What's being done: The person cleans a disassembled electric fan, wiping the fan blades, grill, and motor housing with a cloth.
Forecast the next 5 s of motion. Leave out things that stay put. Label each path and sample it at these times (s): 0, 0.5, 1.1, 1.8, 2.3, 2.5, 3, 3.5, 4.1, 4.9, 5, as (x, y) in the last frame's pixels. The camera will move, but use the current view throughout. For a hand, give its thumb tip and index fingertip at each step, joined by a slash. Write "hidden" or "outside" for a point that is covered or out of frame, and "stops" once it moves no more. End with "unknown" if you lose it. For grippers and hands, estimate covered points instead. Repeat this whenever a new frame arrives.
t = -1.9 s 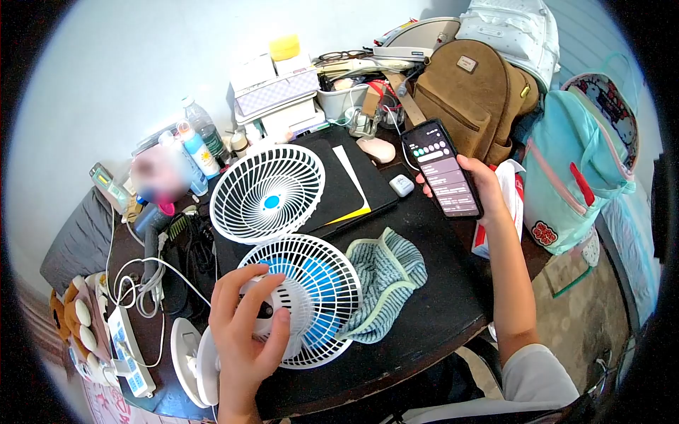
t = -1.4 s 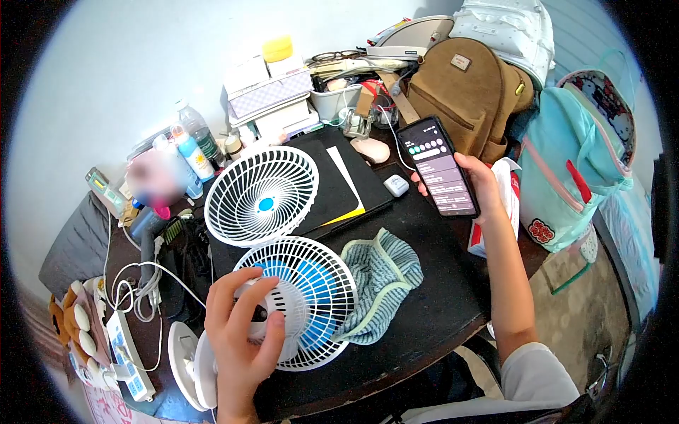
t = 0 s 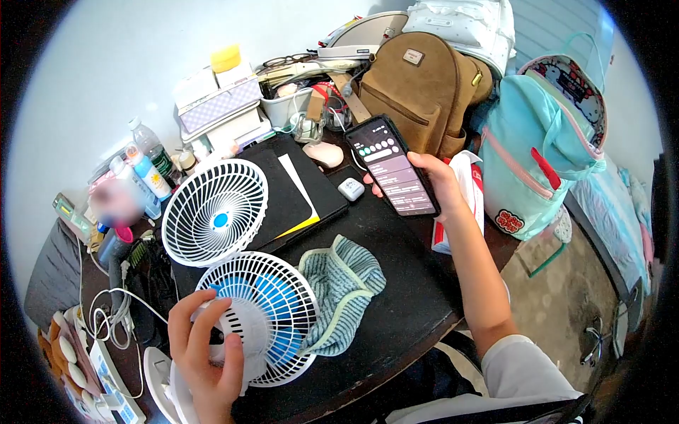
smartphone in black patterned case: (393, 167) (393, 166) (393, 166) (394, 164) (383, 160) stops
right hand: (409, 152)/(373, 164) (410, 152)/(374, 163) (410, 152)/(374, 162) (410, 135)/(370, 148) (389, 158)/(362, 151) (388, 172)/(362, 150) (389, 178)/(362, 152) (389, 184)/(363, 153) (385, 179)/(364, 154) (399, 148)/(358, 159) (391, 158)/(361, 158)

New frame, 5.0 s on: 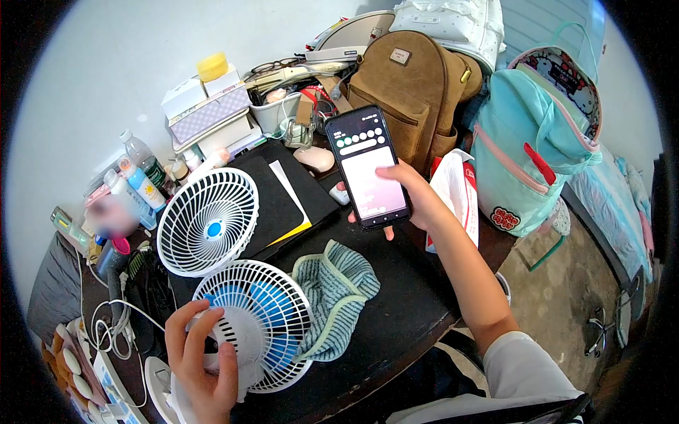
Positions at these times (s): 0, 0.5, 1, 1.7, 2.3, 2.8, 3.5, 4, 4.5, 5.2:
smartphone in black patterned case: (368, 166) (371, 167) (359, 178) (358, 206) stops
green striped cloth: (334, 298) (334, 298) (334, 298) (334, 298) (343, 310) (322, 278) (325, 282) (327, 281) (321, 276) (327, 286)
white clip fan body with blue blades: (240, 336) (240, 336) (239, 337) (227, 339) (207, 347) stops
right hand: (378, 162)/(349, 162) (395, 137)/(351, 156) (363, 176)/(348, 159) (330, 293)/(316, 258) (313, 339)/(306, 323) (297, 356)/(280, 349) (296, 356)/(273, 350) (304, 359)/(274, 351) (299, 345)/(273, 338) (309, 369)/(276, 363)

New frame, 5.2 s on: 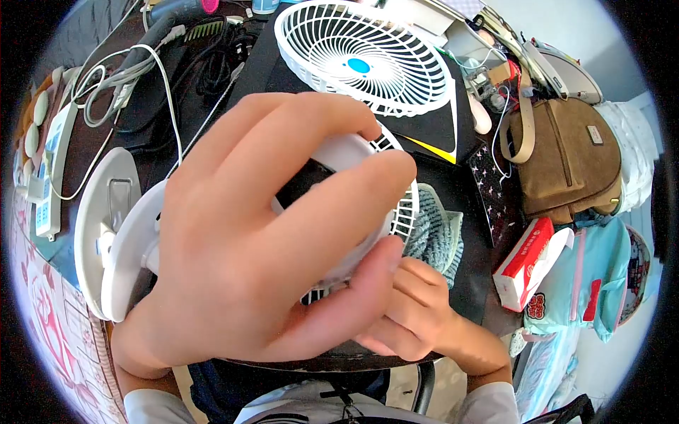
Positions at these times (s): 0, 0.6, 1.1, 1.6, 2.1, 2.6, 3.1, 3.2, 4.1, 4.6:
green striped cloth: (435, 235) (434, 241) (435, 243) (436, 232) (435, 239) (438, 252) (436, 244) (437, 240) (441, 246) (450, 272)
white clip fan body with blue blades: (310, 207) (310, 214) (310, 214) (308, 206) (308, 207) (306, 216) (306, 206) (307, 209) (304, 206) (287, 222)
left hand: (342, 241)/(388, 168) (352, 254)/(402, 179) (363, 247)/(397, 175) (351, 240)/(387, 166) (347, 252)/(389, 172) (355, 253)/(398, 186) (347, 250)/(404, 258) (345, 247)/(407, 233) (335, 247)/(391, 206) (366, 250)/(406, 188)
right hand: (360, 320)/(340, 292) (353, 318)/(335, 294) (353, 321)/(334, 298) (371, 300)/(359, 277) (362, 323)/(343, 307) (350, 329)/(331, 306) (353, 319)/(337, 308) (353, 308)/(341, 291) (355, 325)/(335, 307) (341, 341)/(317, 314)

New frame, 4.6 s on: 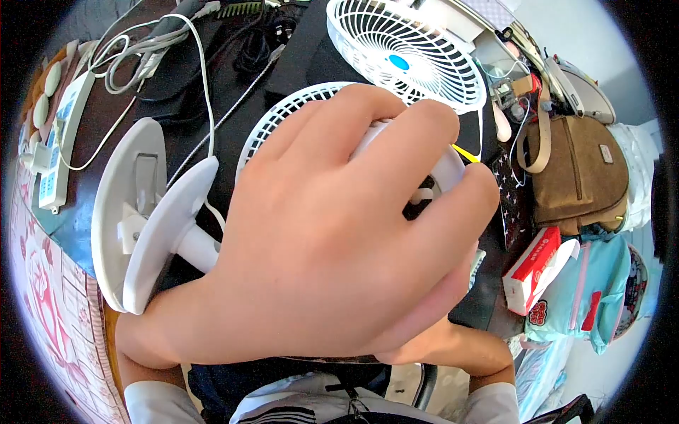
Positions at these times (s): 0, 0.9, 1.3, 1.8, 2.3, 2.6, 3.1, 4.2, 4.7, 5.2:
green striped cloth: (476, 267) (469, 281) (471, 271) (473, 273) (471, 265) (477, 231) (473, 243) (476, 240) (468, 243) (485, 228)
white clip fan body with blue blades: (355, 204) (361, 207) (361, 202) (360, 207) (368, 201) (383, 196) (401, 197) stops
right hand: (367, 331)/(348, 303) (360, 332)/(347, 302) (370, 342)/(353, 319) (363, 331)/(348, 301) (372, 322)/(361, 303) (398, 287)/(392, 260) (389, 314)/(369, 286) (386, 306)/(371, 269) (386, 330)/(373, 305) (407, 294)/(405, 251)

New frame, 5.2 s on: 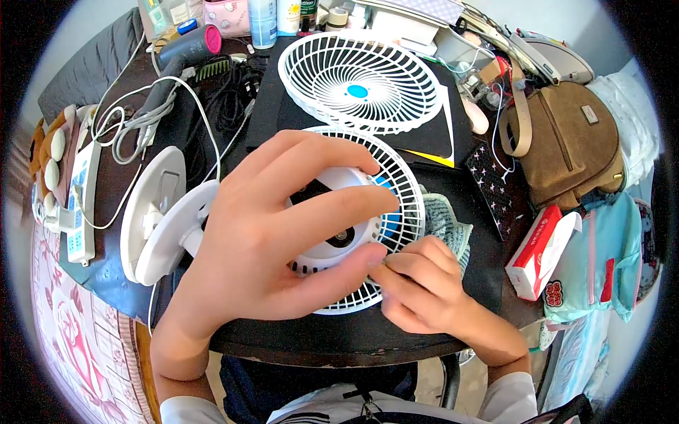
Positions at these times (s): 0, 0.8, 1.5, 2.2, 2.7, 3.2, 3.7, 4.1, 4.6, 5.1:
green striped cloth: (446, 228) (443, 218) (422, 249) (475, 237) (422, 250) (430, 249) (430, 250) (430, 246) (434, 247) (437, 269)
left hand: (358, 251)/(382, 202) (361, 253)/(384, 201) (360, 256)/(381, 203) (362, 256)/(377, 204) (360, 255)/(377, 202) (360, 252)/(377, 205) (363, 256)/(381, 205) (363, 252)/(382, 201) (361, 252)/(386, 200) (374, 229)/(395, 200)
right hand: (386, 298)/(366, 261) (402, 270)/(389, 242) (427, 240)/(437, 202) (509, 221)/(532, 241) (395, 279)/(389, 257) (376, 313)/(361, 297) (375, 312)/(359, 288) (372, 293)/(364, 266) (376, 299)/(368, 278) (360, 297)/(358, 280)

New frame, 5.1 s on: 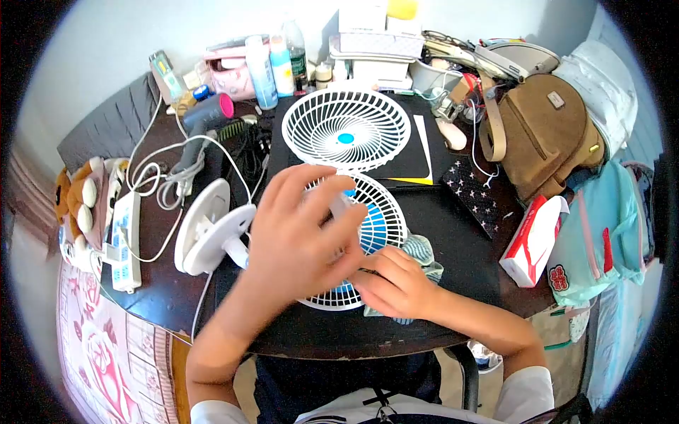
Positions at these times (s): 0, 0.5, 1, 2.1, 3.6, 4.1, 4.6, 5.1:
green striped cloth: (416, 263) (412, 257) (403, 251) (424, 273) (416, 261) (424, 249) (425, 253) (425, 254)
left hand: (348, 231)/(356, 211) (429, 348)/(427, 341) (433, 341)/(435, 334) (358, 228)/(359, 205) (330, 222)/(335, 191) stops
right hand: (360, 292)/(354, 276) (372, 264)/(367, 251) (388, 276)/(380, 259) (391, 273)/(393, 257) (395, 276)/(400, 266) (386, 293)/(379, 277) (376, 292)/(368, 276) (377, 299)/(371, 279)

